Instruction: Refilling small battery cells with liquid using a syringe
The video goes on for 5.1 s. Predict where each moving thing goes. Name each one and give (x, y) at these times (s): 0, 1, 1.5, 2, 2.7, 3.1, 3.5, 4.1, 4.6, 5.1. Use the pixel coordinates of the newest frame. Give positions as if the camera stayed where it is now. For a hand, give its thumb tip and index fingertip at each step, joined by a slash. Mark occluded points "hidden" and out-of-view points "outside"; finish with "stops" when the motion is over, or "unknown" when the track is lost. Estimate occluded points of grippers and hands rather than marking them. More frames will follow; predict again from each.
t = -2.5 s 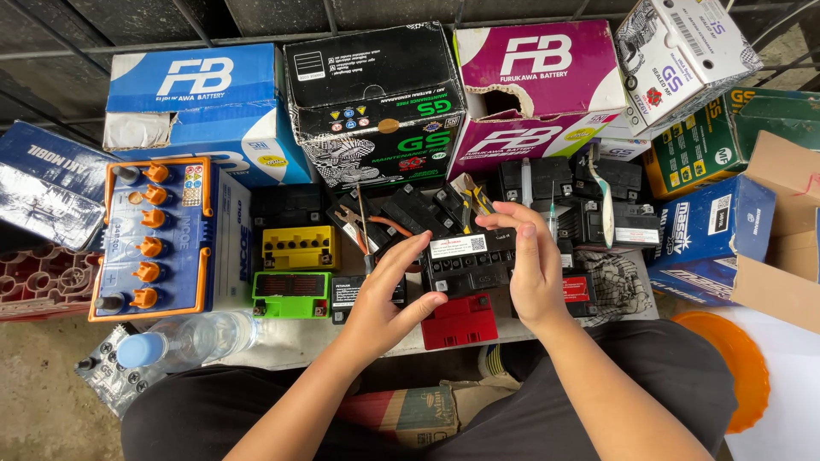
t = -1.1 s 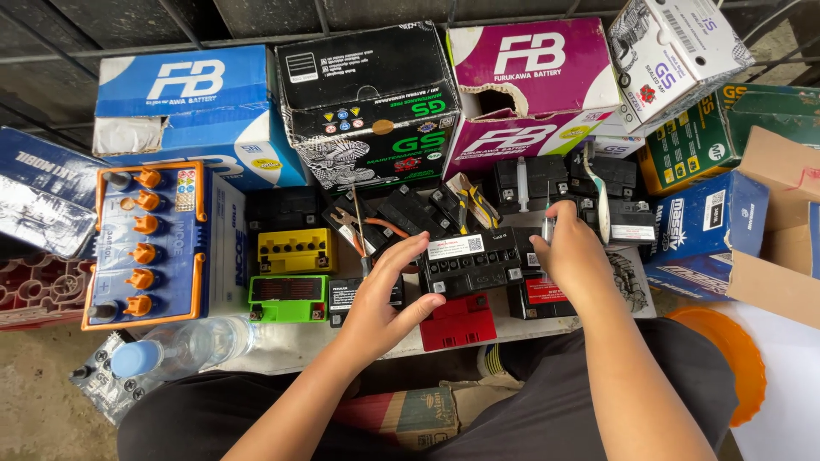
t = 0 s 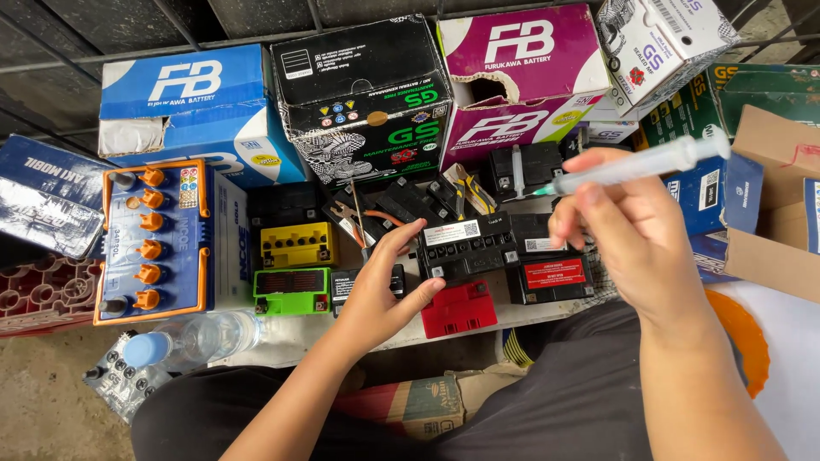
clear syringe with green needle hub: (630, 166) (515, 169) (514, 175) (535, 166) (543, 151) (532, 178) (516, 181) (506, 186) stops
left hand: (439, 285)/(421, 224) (444, 190)/(463, 171) (443, 192)/(464, 173) (463, 236)/(454, 181) (450, 307)/(421, 226) (449, 306)/(431, 235) (451, 308)/(434, 233) stops
right hand: (582, 196)/(569, 168) (493, 207)/(480, 191) (489, 212)/(478, 195) (507, 199)/(536, 124) (563, 125)/(543, 80) (564, 141)/(528, 130) (542, 153)/(508, 146) (526, 163)/(498, 151) (523, 164)/(493, 163) (529, 163)/(497, 166)

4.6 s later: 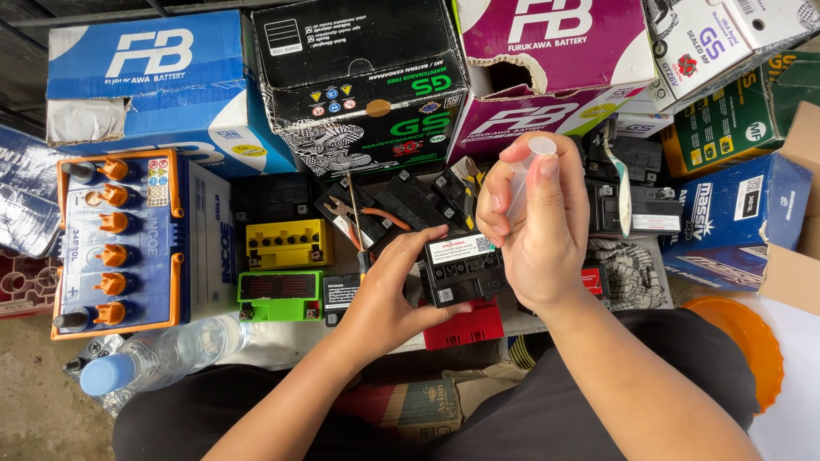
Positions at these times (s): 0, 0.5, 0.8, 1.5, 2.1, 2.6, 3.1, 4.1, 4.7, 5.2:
clear syringe with green needle hub: (520, 190) (525, 190) (524, 192) (524, 192) (528, 193) (538, 193) (535, 198) (542, 196) (528, 205) (530, 214)
right hand: (548, 162)/(512, 158) (556, 160)/(517, 162) (556, 162)/(515, 166) (555, 167)/(513, 176) (564, 168)/(518, 179) (580, 169)/(529, 183) (572, 178)/(525, 189) (595, 170)/(532, 191) (560, 189)/(530, 168) (573, 192)/(524, 205)

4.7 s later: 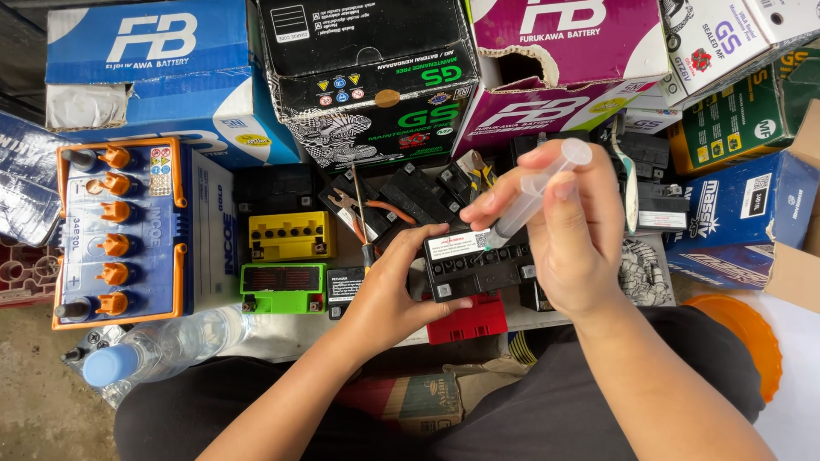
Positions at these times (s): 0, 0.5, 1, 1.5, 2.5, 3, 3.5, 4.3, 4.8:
clear syringe with green needle hub: (530, 201) (532, 210) (528, 207) (557, 208) (554, 200) (560, 199) (565, 218) outside outside
left hand: (462, 307)/(443, 228) (461, 306)/(443, 228) (461, 307)/(444, 228) (460, 305)/(441, 228) (465, 305)/(444, 248) (465, 306)/(442, 246) (464, 305)/(442, 243) (568, 437)/(555, 398) outside
right hand: (563, 185)/(532, 163) (576, 189)/(526, 202) (568, 191)/(517, 206) (618, 192)/(553, 202) (618, 178)/(548, 189) (628, 182)/(553, 194) (619, 213)/(551, 220) outside outside

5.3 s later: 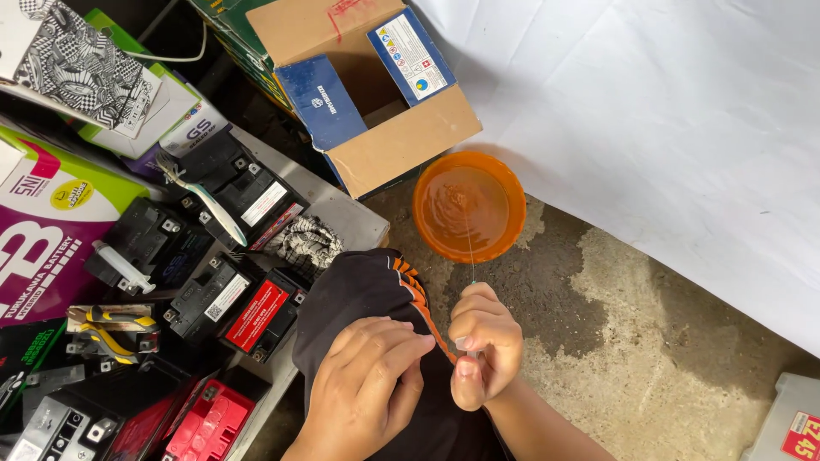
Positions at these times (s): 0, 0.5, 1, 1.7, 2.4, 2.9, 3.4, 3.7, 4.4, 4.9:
clear syringe with green needle hub: (471, 348) (458, 343) (480, 281) outside outside outside outside outside outside outside
left hand: (419, 359)/(423, 338) (417, 357)/(421, 339) (415, 385)/(418, 355) outside outside outside outside outside outside outside
right hand: (458, 356)/(468, 340) (451, 344)/(466, 339) (489, 299)/(497, 269) outside outside outside outside outside outside outside

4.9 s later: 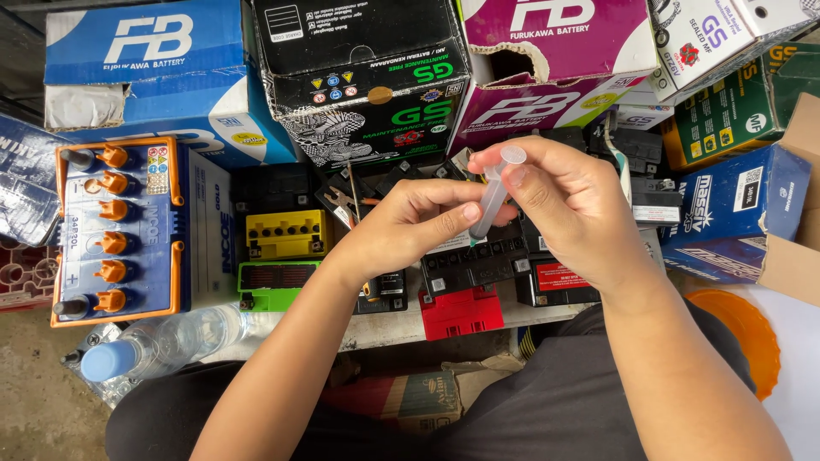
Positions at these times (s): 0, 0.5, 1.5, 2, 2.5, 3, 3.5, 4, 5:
right hand: (510, 172)/(480, 165) (510, 168)/(484, 162) (513, 168)/(495, 149) (515, 166)/(500, 145) (516, 163)/(499, 146) (516, 158)/(497, 144) (515, 154)/(499, 140) (514, 152)/(499, 136) (517, 146)/(498, 130)

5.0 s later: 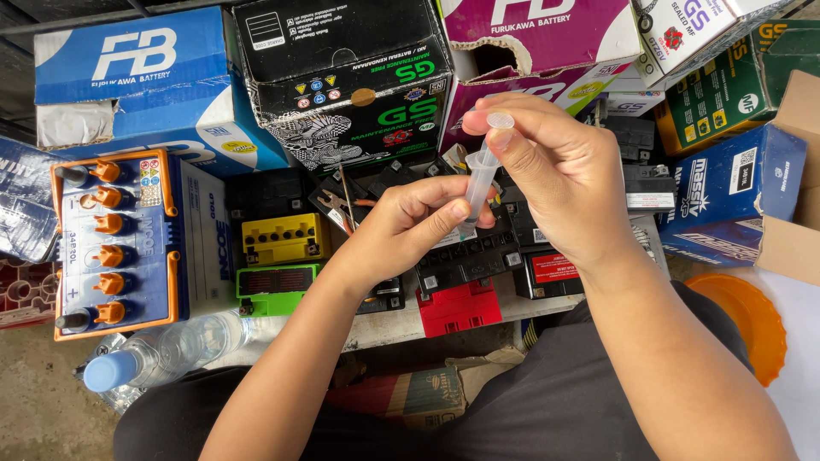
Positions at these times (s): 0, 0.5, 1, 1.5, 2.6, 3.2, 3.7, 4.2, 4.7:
right hand: (494, 139)/(477, 124) (494, 138)/(479, 119) (495, 133)/(480, 112) (495, 131)/(481, 108) (496, 123)/(481, 101) (498, 122)/(481, 101) (501, 121)/(483, 100) stops

